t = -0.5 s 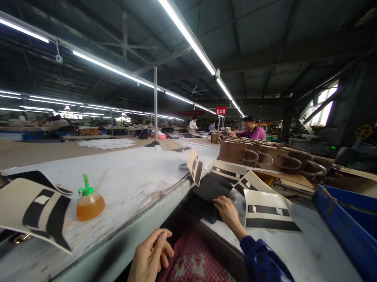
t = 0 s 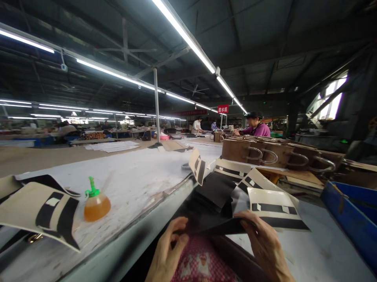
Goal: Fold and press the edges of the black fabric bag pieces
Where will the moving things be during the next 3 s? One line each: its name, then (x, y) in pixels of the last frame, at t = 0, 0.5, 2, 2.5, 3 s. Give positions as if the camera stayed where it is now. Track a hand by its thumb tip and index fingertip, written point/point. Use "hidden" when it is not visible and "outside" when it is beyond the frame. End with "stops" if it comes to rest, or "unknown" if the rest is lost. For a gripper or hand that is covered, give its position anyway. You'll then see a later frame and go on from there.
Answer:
black fabric piece: (213, 226) (201, 221) (224, 256) (221, 264) (217, 274)
beige panel with black stripes: (198, 166) (198, 166) (155, 216) (195, 245) (199, 236)
left hand: (183, 231)/(185, 220) (195, 255)/(199, 238) (128, 227)/(128, 227) (153, 247)/(149, 237) unknown
right hand: (238, 218)/(229, 216) (197, 184)/(197, 188) (165, 267)/(168, 252) unknown

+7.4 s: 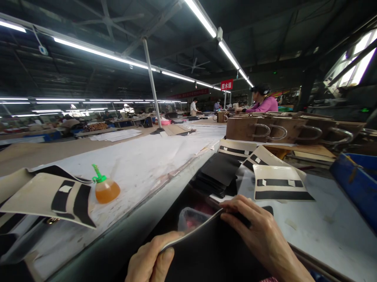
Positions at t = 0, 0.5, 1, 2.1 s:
black fabric piece: (215, 255) (213, 254) (209, 250) (214, 222)
beige panel with black stripes: (191, 230) (193, 238) (188, 219) (223, 187)
right hand: (225, 208)/(222, 209) (223, 212)/(213, 213) (213, 205)/(206, 214) (255, 190)/(254, 197)

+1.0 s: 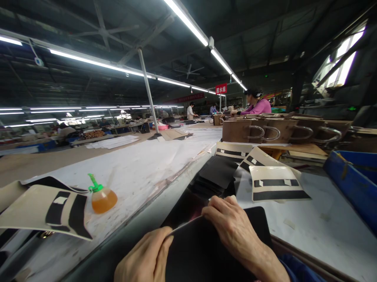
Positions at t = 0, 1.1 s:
black fabric piece: (206, 255) (210, 226)
beige panel with black stripes: (186, 225) (218, 190)
right hand: (209, 209)/(204, 218) (249, 192)/(249, 198)

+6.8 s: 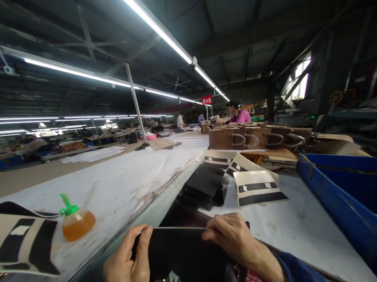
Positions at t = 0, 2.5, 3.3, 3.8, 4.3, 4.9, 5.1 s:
beige panel with black stripes: (258, 187) (205, 248) (204, 246) (196, 233) (179, 233) (168, 236) (169, 233)
black fabric piece: (206, 179) (206, 179) (204, 211) (202, 261) (194, 260) (185, 267) (186, 268)
left hand: (146, 228)/(146, 232) (185, 232)/(188, 232) (177, 233)/(177, 228) (180, 238)/(181, 227) (179, 241)/(176, 221) (179, 246)/(182, 220) (181, 247)/(182, 218)
right hand: (201, 231)/(209, 236) (203, 210)/(198, 205) unknown

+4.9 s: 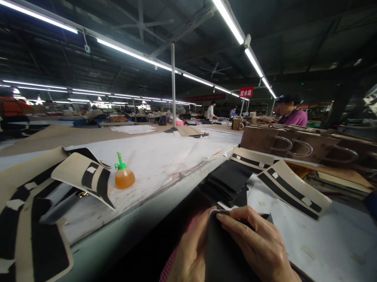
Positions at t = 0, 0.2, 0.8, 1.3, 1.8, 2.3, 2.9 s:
black fabric piece: (233, 252) (233, 254) (233, 254) (233, 255) (231, 258) (230, 259) (226, 261)
left hand: (217, 229)/(218, 206) (218, 231)/(218, 205) (217, 233)/(220, 202) (219, 233)/(225, 206) (217, 225)/(226, 214) (217, 223)/(229, 220) (217, 232)/(219, 228)
right hand: (231, 222)/(219, 217) (233, 222)/(220, 216) (231, 227)/(219, 218) (229, 230)/(215, 221) (227, 230)/(214, 220) (226, 230)/(210, 224) (220, 230)/(204, 222)

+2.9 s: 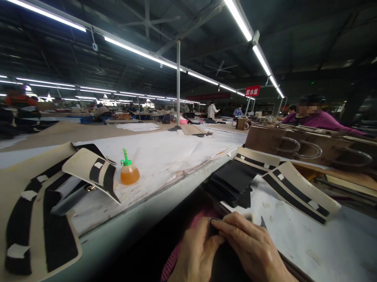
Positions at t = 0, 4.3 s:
black fabric piece: (231, 260) (230, 240)
right hand: (225, 229)/(209, 220) (250, 210)/(241, 210)

